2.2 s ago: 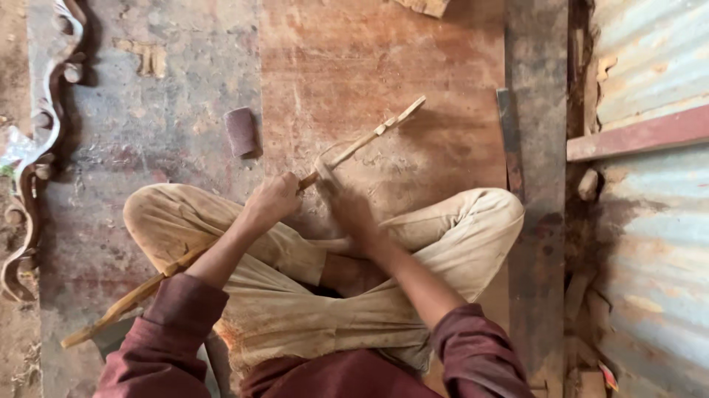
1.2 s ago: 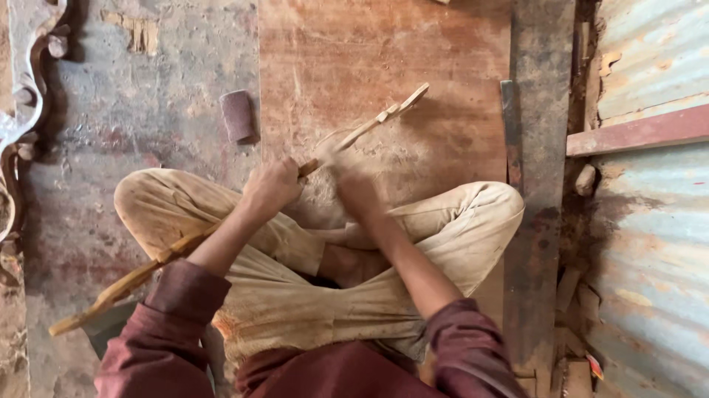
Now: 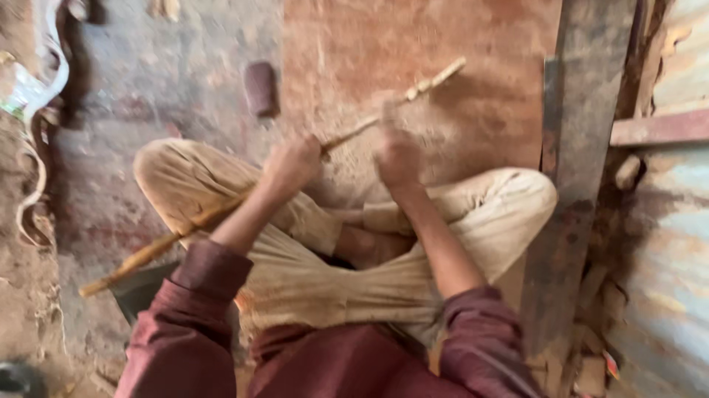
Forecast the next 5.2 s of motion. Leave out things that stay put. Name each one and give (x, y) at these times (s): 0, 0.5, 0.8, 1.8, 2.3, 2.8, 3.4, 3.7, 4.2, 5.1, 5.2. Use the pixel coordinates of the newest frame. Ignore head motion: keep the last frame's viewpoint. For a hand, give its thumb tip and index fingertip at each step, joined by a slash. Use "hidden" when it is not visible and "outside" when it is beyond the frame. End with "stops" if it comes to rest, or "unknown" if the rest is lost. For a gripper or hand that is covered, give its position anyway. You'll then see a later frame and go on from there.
long carved wooden trim piece: (326, 147) (323, 144) (322, 144) (317, 151) (326, 145) (333, 144) (332, 134) (328, 137) (331, 148) (338, 139) (339, 137)
small folded grey sandpaper: (389, 115) (394, 99) (361, 124) (346, 144) (342, 124) (338, 123) (342, 120) (341, 119) (340, 128) (344, 119) (343, 118)
left hand: (317, 152)/(310, 153) (327, 156)/(316, 153) (329, 158)/(315, 154) (325, 168)/(316, 165) (331, 160)/(318, 154) (333, 152)/(316, 151) (336, 142)/(321, 140) (327, 143)/(321, 146) (330, 146)/(319, 141) (336, 140)/(326, 140) (341, 146)/(327, 145)
right hand: (376, 154)/(363, 129) (395, 133)/(380, 101) (383, 136)/(362, 110) (357, 166)/(347, 143) (350, 138)/(344, 116) (348, 155)/(339, 134) (347, 142)/(340, 112) (340, 149)/(335, 116) (348, 158)/(334, 125) (352, 146)/(339, 121) (356, 143)/(342, 119)

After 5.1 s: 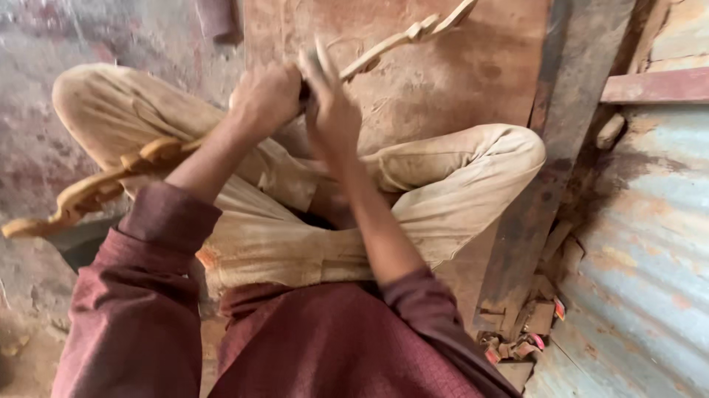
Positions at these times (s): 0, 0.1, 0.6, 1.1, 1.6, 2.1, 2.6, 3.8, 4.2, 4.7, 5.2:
long carved wooden trim piece: (305, 91) (307, 88) (310, 90) (302, 95) (303, 105) (298, 102) (307, 104) (308, 98) (305, 96) (305, 96) (308, 105)
small folded grey sandpaper: (314, 67) (313, 66) (318, 73) (339, 89) (326, 79) (313, 91) (309, 100) (330, 94) (322, 92) (334, 98) (321, 83)
left hand: (303, 92)/(290, 91) (308, 101)/(291, 97) (302, 99)/(291, 94) (304, 103)/(288, 95) (296, 115)/(289, 115) (297, 107)/(287, 112) (307, 120)/(302, 122) (304, 107)/(295, 110) (304, 105)/(291, 108) (288, 100)/(283, 109) (295, 103)/(290, 110)
right hand: (322, 103)/(308, 69) (326, 99)/(312, 68) (330, 104)/(325, 88) (342, 118)/(336, 88) (317, 84)/(332, 63) (306, 79)/(318, 73) (312, 98)/(308, 87) (315, 91)/(330, 98) (315, 86)/(332, 96) (328, 99)/(332, 64) (328, 110)/(327, 66)

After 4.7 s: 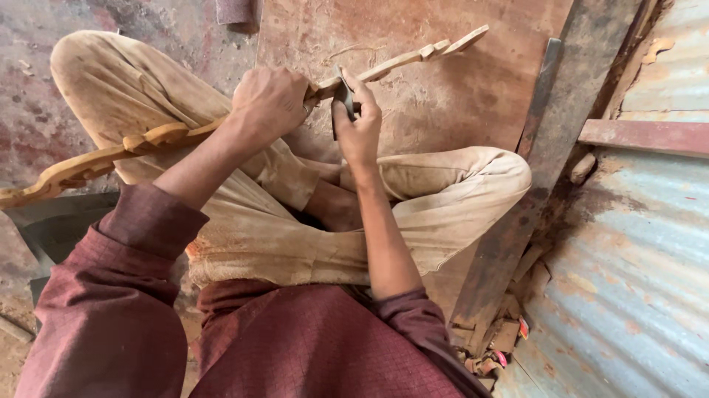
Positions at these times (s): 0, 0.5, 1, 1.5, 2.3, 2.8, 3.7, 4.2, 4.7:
small folded grey sandpaper: (343, 99) (332, 83) (339, 98) (336, 82) (382, 74) (386, 61) (370, 81) (375, 93) (378, 87)
left hand: (297, 95)/(290, 104) (304, 100)/(298, 106) (304, 103)/(295, 105) (310, 104)/(299, 104) (300, 104)/(295, 103) (297, 108)/(296, 106) stops
right hand: (337, 100)/(346, 67) (337, 111)/(340, 67) (341, 107)/(340, 59) (338, 118)/(326, 68) (411, 91)/(403, 56) (372, 113)/(370, 107) (363, 122)/(351, 98) (362, 122)/(352, 99) (373, 122)/(366, 92)

